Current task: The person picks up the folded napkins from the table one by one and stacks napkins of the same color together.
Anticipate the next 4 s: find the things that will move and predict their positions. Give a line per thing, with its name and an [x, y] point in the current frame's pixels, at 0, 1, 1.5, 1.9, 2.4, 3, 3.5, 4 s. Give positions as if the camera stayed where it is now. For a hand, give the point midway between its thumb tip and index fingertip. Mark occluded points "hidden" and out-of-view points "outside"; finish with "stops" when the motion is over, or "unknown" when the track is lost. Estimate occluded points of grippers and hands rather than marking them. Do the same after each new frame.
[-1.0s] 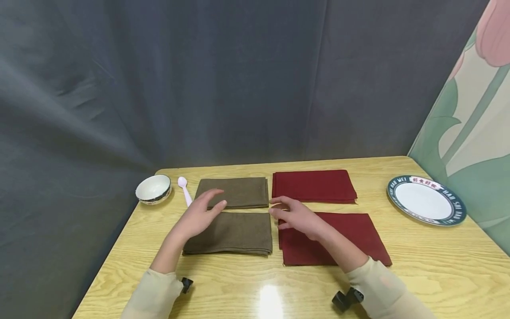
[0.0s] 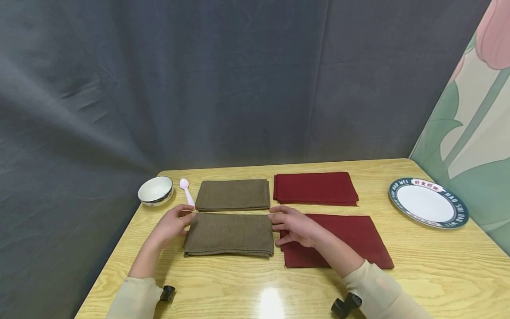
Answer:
folded brown napkin: [230, 234] [229, 235] [229, 236] [229, 233] [230, 222] [231, 208] [231, 199] [232, 196]
left hand: [201, 212] [203, 219] [205, 217] [204, 215] [202, 205] [202, 192] [203, 186] [204, 183]
right hand: [275, 214] [270, 219] [270, 221] [273, 216] [273, 205] [273, 194] [271, 189] [270, 186]

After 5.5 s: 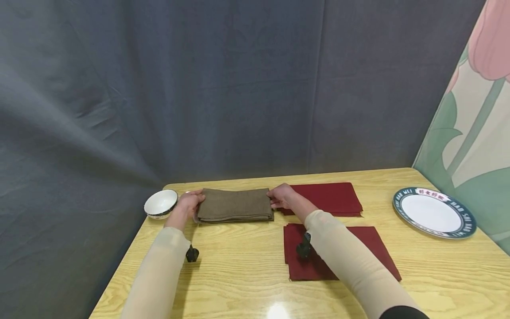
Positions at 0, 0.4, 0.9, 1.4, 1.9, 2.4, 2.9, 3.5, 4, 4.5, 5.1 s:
left hand: [209, 192] [206, 192] [204, 185] [228, 197] [251, 211] [264, 218] [276, 223] [284, 225] [291, 228] [295, 229] [298, 226]
right hand: [273, 195] [277, 191] [292, 186] [316, 191] [339, 196] [363, 203] [377, 212] [386, 220] [384, 232] [377, 234] [376, 234]

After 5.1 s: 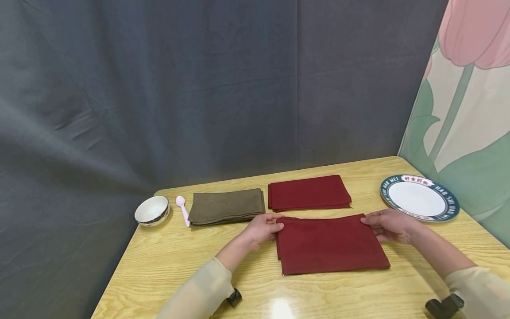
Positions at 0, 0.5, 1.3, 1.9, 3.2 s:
folded dark red napkin: [329, 244] [328, 242] [325, 231] [317, 216] [309, 198]
left hand: [290, 221] [289, 218] [286, 210] [279, 198] [273, 186]
right hand: [364, 224] [363, 222] [361, 210] [354, 195] [344, 179]

